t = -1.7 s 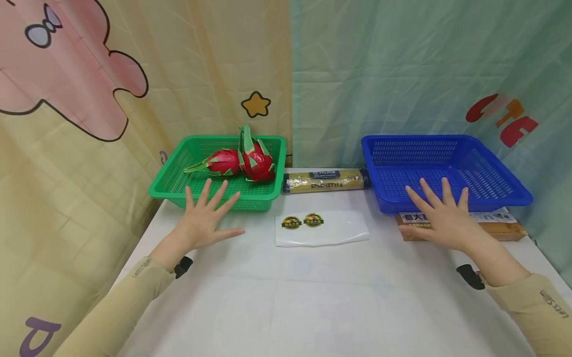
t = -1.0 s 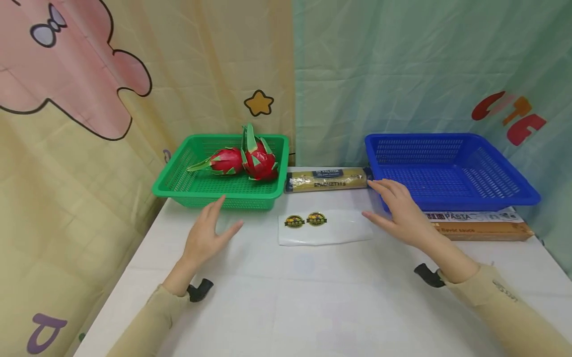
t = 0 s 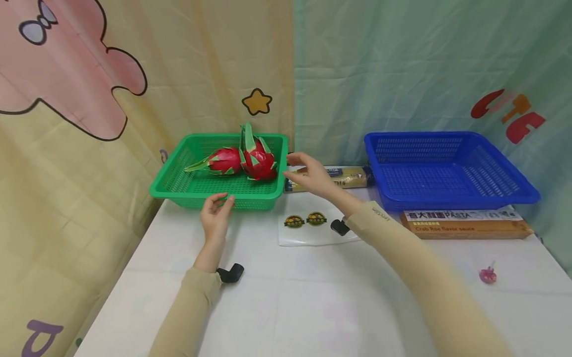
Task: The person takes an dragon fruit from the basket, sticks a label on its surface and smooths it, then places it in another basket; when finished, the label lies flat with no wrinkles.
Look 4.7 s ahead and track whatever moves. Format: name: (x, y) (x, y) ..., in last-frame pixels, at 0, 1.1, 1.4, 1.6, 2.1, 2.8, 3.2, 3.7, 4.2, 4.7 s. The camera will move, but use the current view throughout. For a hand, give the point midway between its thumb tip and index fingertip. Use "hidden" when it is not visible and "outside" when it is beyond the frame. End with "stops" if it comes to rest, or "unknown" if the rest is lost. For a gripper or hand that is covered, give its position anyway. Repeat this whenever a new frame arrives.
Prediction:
large red dragon fruit: (259, 162) (259, 162) (259, 162) (258, 160) (259, 160) (258, 162) (257, 163) (256, 168) (256, 169) (283, 170)
right hand: (283, 164) (265, 148) (260, 147) (259, 147) (260, 144) (258, 148) (257, 149) (253, 159) (251, 159) (281, 153)

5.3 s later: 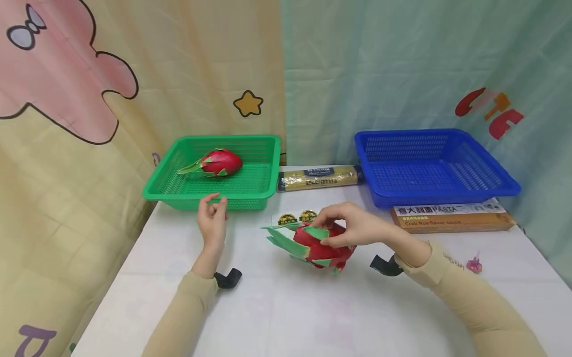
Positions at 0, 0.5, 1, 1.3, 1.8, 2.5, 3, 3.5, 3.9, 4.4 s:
large red dragon fruit: (324, 246) (319, 267) (323, 269) (322, 266) (323, 268) (321, 272) stops
left hand: (221, 197) (290, 249) (298, 274) (295, 272) (299, 281) (297, 271) (282, 253) (279, 214) (291, 213) (293, 217)
right hand: (315, 239) (313, 268) (341, 258) (340, 263) (338, 263) (338, 268) (348, 249) (323, 208) (310, 205) (310, 211)

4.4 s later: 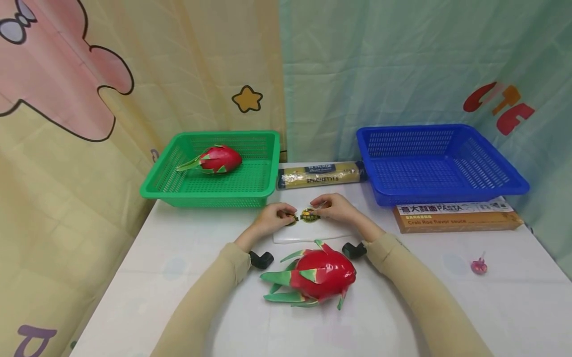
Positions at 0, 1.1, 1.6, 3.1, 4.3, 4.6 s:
round black and gold label: (309, 216) (309, 216) (313, 212) (331, 277) (330, 270) (329, 266)
left hand: (293, 216) (293, 217) (293, 218) (320, 269) stops
right hand: (310, 209) (310, 211) (316, 209) (329, 259) (327, 253) (327, 249)

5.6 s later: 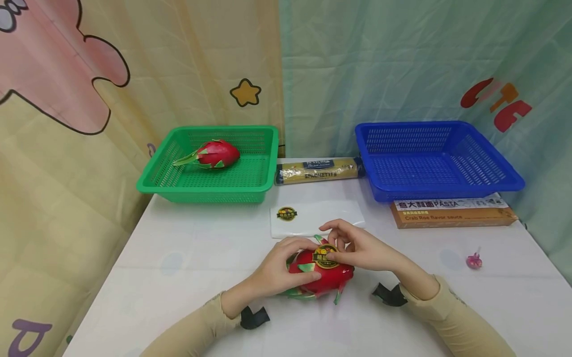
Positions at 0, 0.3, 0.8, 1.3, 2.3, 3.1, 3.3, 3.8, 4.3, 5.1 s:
large red dragon fruit: (319, 270) (319, 269) (321, 270) (316, 264) (315, 257) (315, 255) (315, 255) (310, 250) stops
round black and gold label: (326, 258) (326, 257) (330, 261) (328, 269) (324, 251) (321, 249) (321, 249) (318, 239) stops
left hand: (319, 264) (320, 264) (317, 255) (315, 255) (311, 242) (315, 245) (315, 245) (307, 232) stops
right hand: (322, 245) (322, 245) (324, 251) (315, 251) (320, 238) (320, 234) (320, 235) (316, 236) (321, 233) (320, 231)

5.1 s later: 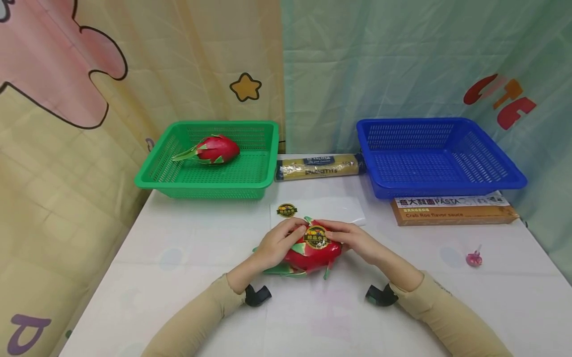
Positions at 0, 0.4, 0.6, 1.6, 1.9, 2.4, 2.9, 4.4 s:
left hand: (305, 227) (304, 227) (309, 230) (311, 231) (309, 231) (315, 240) stops

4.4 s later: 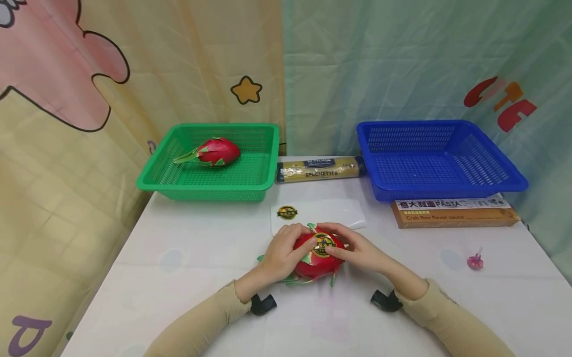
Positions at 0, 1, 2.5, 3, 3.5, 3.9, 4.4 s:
large red dragon fruit: (316, 255) (332, 256) (364, 211) (417, 155) (417, 152) (414, 160) (413, 164)
round black and gold label: (324, 245) (342, 248) (378, 212) (432, 157) (425, 149) (420, 157) (422, 165)
left hand: (314, 239) (333, 244) (310, 196) (354, 180) (375, 178) stops
right hand: (321, 240) (342, 255) (380, 212) (434, 154) (430, 144) (422, 152) (422, 161)

